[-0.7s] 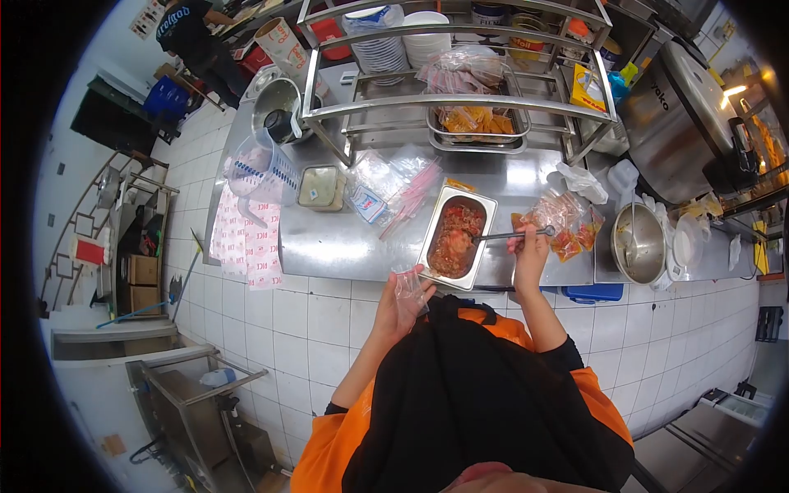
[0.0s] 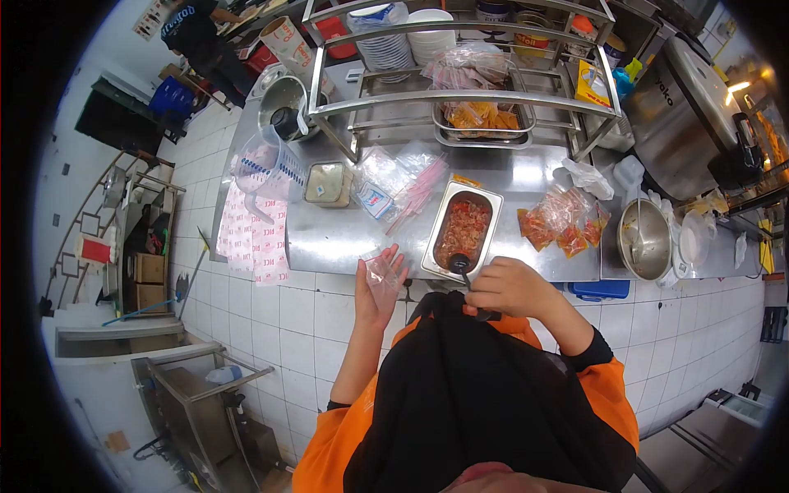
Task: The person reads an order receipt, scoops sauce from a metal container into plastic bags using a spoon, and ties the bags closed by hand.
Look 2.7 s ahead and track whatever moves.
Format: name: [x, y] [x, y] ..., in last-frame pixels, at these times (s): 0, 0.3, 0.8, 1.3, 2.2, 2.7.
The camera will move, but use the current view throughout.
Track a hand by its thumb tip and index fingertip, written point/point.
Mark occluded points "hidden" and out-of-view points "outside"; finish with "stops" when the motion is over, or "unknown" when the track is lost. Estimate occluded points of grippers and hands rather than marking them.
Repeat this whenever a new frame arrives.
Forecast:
black long-handled spoon: [466, 279] [475, 277] [484, 257] [474, 258] [483, 262] [480, 270]
small clear plastic bag: [382, 275] [386, 278] [403, 283] [404, 283] [405, 289] [407, 297]
left hand: [358, 260]/[389, 249] [362, 261]/[393, 250] [386, 263]/[419, 256] [387, 264]/[418, 257] [390, 267]/[419, 260] [391, 273]/[421, 260]
right hand: [474, 308]/[473, 298] [476, 284]/[480, 280] [488, 259]/[488, 259] [482, 267]/[481, 264] [492, 268]/[493, 265] [484, 277]/[484, 276]

